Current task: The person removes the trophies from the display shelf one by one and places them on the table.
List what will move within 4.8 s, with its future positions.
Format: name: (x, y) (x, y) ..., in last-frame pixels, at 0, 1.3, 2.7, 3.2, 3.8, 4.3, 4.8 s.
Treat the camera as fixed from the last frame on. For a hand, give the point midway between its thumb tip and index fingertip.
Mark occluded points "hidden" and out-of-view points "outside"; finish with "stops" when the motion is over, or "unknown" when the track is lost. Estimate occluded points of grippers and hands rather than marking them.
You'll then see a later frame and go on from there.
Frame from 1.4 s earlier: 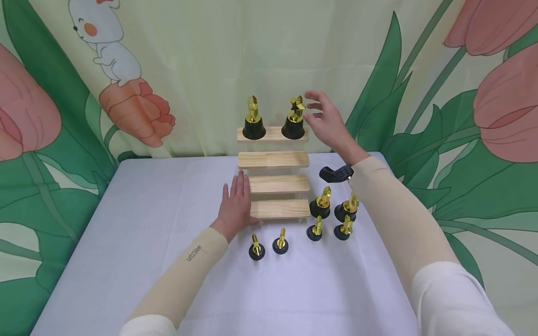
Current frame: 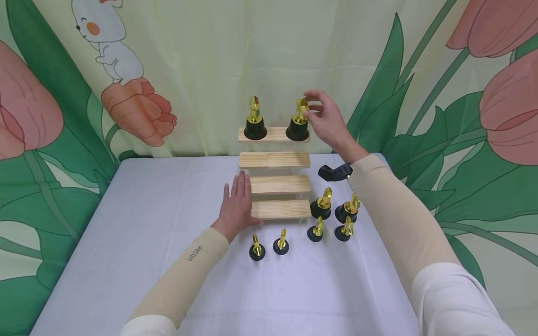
gold star trophy with black base: (298, 122) (321, 125) (331, 147) (330, 155) (330, 159) (328, 161) (326, 167)
right hand: (307, 101) (328, 101) (339, 127) (337, 136) (336, 139) (335, 140) (332, 150)

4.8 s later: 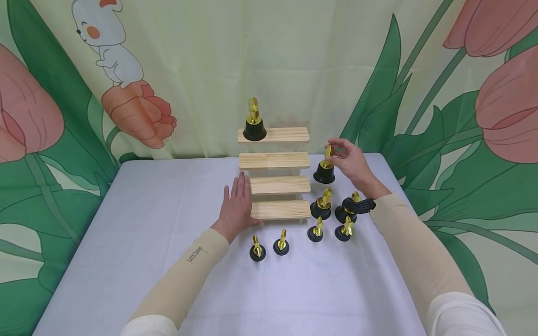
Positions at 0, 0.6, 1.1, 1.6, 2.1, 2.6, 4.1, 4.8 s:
gold star trophy with black base: (325, 167) (323, 173) (320, 179) (318, 183) (318, 185) (314, 187) stops
right hand: (331, 150) (328, 158) (326, 164) (323, 168) (323, 169) (328, 160) (289, 119) (273, 111)

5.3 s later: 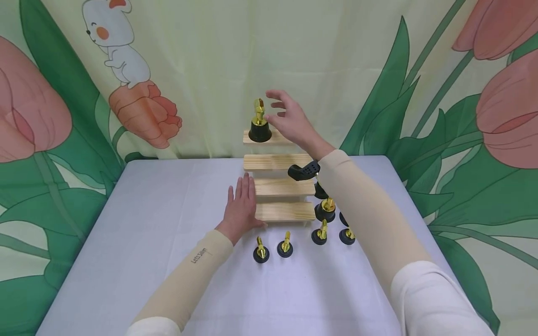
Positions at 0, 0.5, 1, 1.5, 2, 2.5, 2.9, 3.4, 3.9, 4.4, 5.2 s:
gold trophy with black base: (260, 123) (260, 123) (262, 125) (264, 126) (267, 125) (277, 125) (285, 125) (294, 126) (302, 124) (314, 127) (331, 136)
right hand: (268, 103) (262, 99) (261, 103) (263, 106) (269, 105) (279, 102) (284, 101) (293, 101) (305, 99) (317, 102) (334, 113)

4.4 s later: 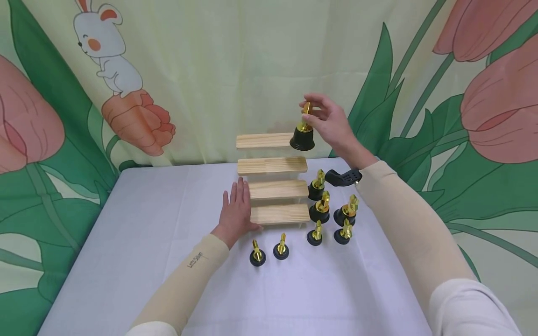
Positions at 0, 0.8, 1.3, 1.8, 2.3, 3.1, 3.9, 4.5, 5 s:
gold trophy with black base: (303, 130) (320, 138) (329, 145) (337, 154) (341, 164) (342, 178) (340, 183) stops
right hand: (305, 106) (323, 116) (332, 124) (341, 135) (347, 146) (347, 164) (345, 169) (343, 174) (341, 175)

